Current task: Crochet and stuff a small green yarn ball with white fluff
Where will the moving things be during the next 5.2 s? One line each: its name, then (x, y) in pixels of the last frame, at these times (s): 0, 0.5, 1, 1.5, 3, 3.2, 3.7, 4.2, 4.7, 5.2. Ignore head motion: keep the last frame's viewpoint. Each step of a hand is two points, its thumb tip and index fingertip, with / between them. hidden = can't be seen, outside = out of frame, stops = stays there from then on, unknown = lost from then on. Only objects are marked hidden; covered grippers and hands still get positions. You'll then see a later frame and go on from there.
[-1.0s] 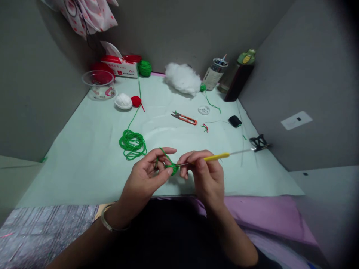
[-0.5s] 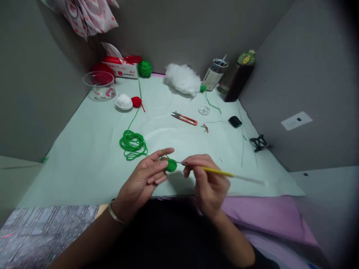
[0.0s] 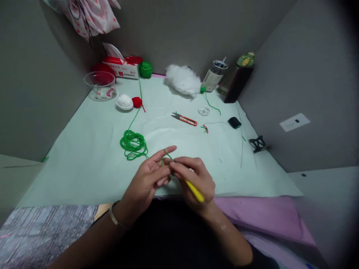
yellow-handled crochet hook: (192, 188) (206, 158) (209, 156) (213, 164) (210, 154) (208, 160) (209, 155) (215, 162) (217, 163) (215, 174)
loose coil of green yarn: (134, 144) (134, 144) (134, 144) (134, 144) (134, 144) (134, 144) (134, 144) (134, 144) (141, 146) (145, 150)
left hand: (175, 163)/(176, 148) (178, 170)/(178, 151) (177, 170)/(177, 152) (176, 169)/(178, 154) (178, 172)/(185, 152) (185, 172)/(182, 148) (180, 167)/(179, 150) (175, 166)/(176, 151) (174, 161)/(175, 146) (175, 160)/(179, 151)
right hand: (180, 172)/(175, 163) (191, 158)/(185, 159) (197, 156)/(188, 160) (195, 163)/(185, 166) (201, 154)/(192, 160) (194, 158)/(186, 159) (199, 153)/(191, 157) (198, 161)/(187, 163) (196, 161)/(187, 161) (191, 166)/(184, 162)

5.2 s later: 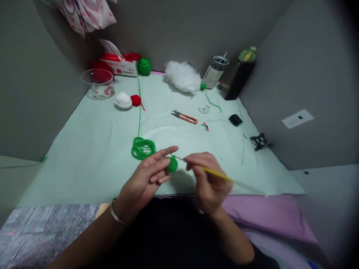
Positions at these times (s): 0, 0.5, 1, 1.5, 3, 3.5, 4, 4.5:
yellow-handled crochet hook: (214, 173) (209, 154) (213, 157) (199, 186) (211, 155) (206, 178) (219, 164) (211, 153)
small green crochet piece: (172, 164) (175, 169) (171, 166) (176, 172) (174, 169) (170, 165) (172, 166) (173, 173)
loose coil of green yarn: (143, 149) (143, 148) (143, 148) (147, 150) (147, 151) (147, 151) (149, 156) (150, 159)
left hand: (174, 159)/(178, 149) (178, 170)/(177, 151) (174, 167)/(176, 150) (177, 162)/(180, 147) (177, 168)/(176, 151) (171, 167)/(173, 152) (175, 161)/(176, 146) (180, 170)/(184, 151)
right hand: (190, 165)/(183, 160) (197, 153)/(188, 157) (199, 157)/(188, 160) (181, 171)/(176, 164) (199, 154)/(190, 158) (184, 171)/(175, 168) (200, 160)/(192, 161) (201, 153)/(193, 158)

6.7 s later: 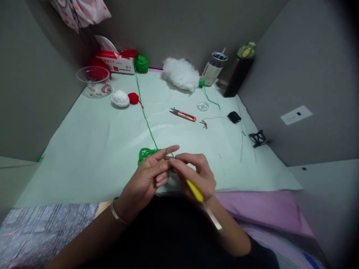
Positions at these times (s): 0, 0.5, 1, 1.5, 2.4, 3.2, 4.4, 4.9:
yellow-handled crochet hook: (192, 187) (207, 158) (206, 155) (208, 152) (213, 154) (213, 172) (211, 160) (207, 151)
left hand: (175, 159)/(177, 146) (178, 162)/(182, 146) (178, 163)/(180, 149) (177, 167)/(176, 148) (173, 163)/(175, 150) (173, 164)/(173, 148) (178, 164)/(179, 147) (176, 166)/(183, 150)
right hand: (178, 168)/(171, 160) (190, 156)/(184, 157) (193, 154)/(185, 157) (194, 153)/(186, 156) (197, 155)/(187, 159) (189, 167)/(179, 168) (195, 158)/(186, 161) (199, 151)/(191, 158)

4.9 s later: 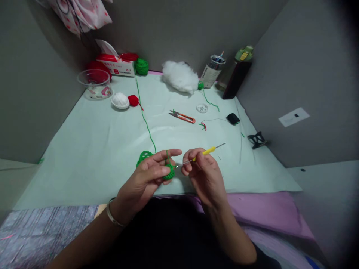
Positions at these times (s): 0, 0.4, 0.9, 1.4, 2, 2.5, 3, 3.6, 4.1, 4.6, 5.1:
yellow-handled crochet hook: (205, 153) (206, 160) (200, 188) (206, 161) (203, 165) (205, 156) (208, 153) (190, 201) (209, 158) (213, 159) (212, 156)
small green crochet piece: (169, 172) (176, 170) (175, 173) (176, 170) (180, 173) (176, 168) (168, 167) (171, 171) stops
left hand: (175, 168)/(182, 152) (176, 163)/(177, 147) (176, 163)/(177, 145) (177, 165)/(177, 145) (182, 170)/(179, 147) (179, 169)/(176, 144) (174, 166)/(174, 147) (175, 168)/(171, 144) (176, 165)/(174, 144) (175, 165)/(173, 146) (175, 166)/(168, 141)
right hand: (197, 153)/(190, 160) (190, 159)/(181, 158) (182, 171)/(176, 164) (189, 161)/(182, 161) (185, 162)/(178, 162) (190, 155)/(185, 157) (196, 154)/(188, 159) (176, 175)/(169, 172) (193, 158)/(185, 159) (197, 158)/(188, 159) (199, 156)/(190, 160)

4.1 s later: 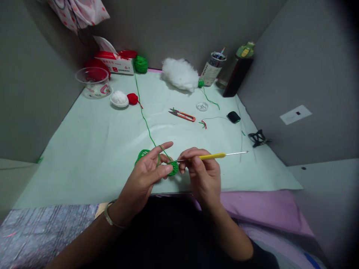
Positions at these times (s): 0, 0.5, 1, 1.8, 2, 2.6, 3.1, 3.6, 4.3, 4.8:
yellow-handled crochet hook: (209, 157) (213, 158) (212, 154) (208, 185) (208, 158) (215, 159) (210, 159) (208, 153) (218, 149) (209, 148)
small green crochet piece: (173, 168) (171, 167) (173, 169) (170, 169) (173, 169) (171, 167) (175, 171) (172, 174) (208, 176) (190, 174)
loose coil of green yarn: (145, 158) (145, 158) (145, 158) (145, 158) (145, 158) (145, 158) (145, 158) (145, 158) (119, 144) (85, 147)
left hand: (175, 164)/(173, 143) (174, 164)/(172, 145) (175, 165)/(168, 139) (172, 163)/(172, 144) (176, 165)/(172, 143) (175, 160)/(176, 144) (177, 162)/(176, 144) (176, 165)/(180, 148) (101, 115)/(106, 119) (144, 173)/(151, 166)
right hand: (193, 156)/(185, 158) (196, 156)/(187, 158) (199, 154)/(190, 158) (182, 174)/(176, 170) (193, 158)/(184, 161) (196, 159)/(188, 160) (193, 157)/(187, 158) (197, 154)/(190, 159) (219, 149)/(212, 162) (202, 149)/(194, 158)

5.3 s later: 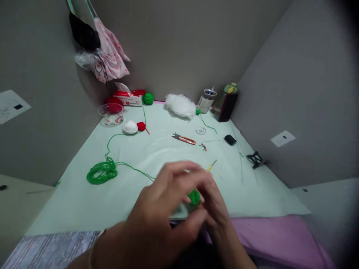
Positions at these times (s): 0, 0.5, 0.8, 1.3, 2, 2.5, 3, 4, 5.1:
yellow-handled crochet hook: (209, 170) (210, 174) (211, 177) (206, 176) (207, 185) (206, 174) (210, 208) (211, 180) (216, 195)
small green crochet piece: (194, 197) (189, 193) (184, 187) (179, 192) (175, 190) (171, 189) (172, 187) (175, 187) (174, 191)
loose coil of green yarn: (102, 172) (102, 172) (102, 172) (102, 172) (102, 172) (102, 172) (102, 172) (114, 175) (119, 175)
right hand: (201, 173)/(195, 181) (202, 175)/(195, 181) (198, 175)/(192, 177) (194, 176)/(189, 180) (191, 182)/(186, 182) (195, 175)/(189, 180) (185, 193)/(177, 190) (197, 179)/(188, 180) (195, 193)/(185, 195)

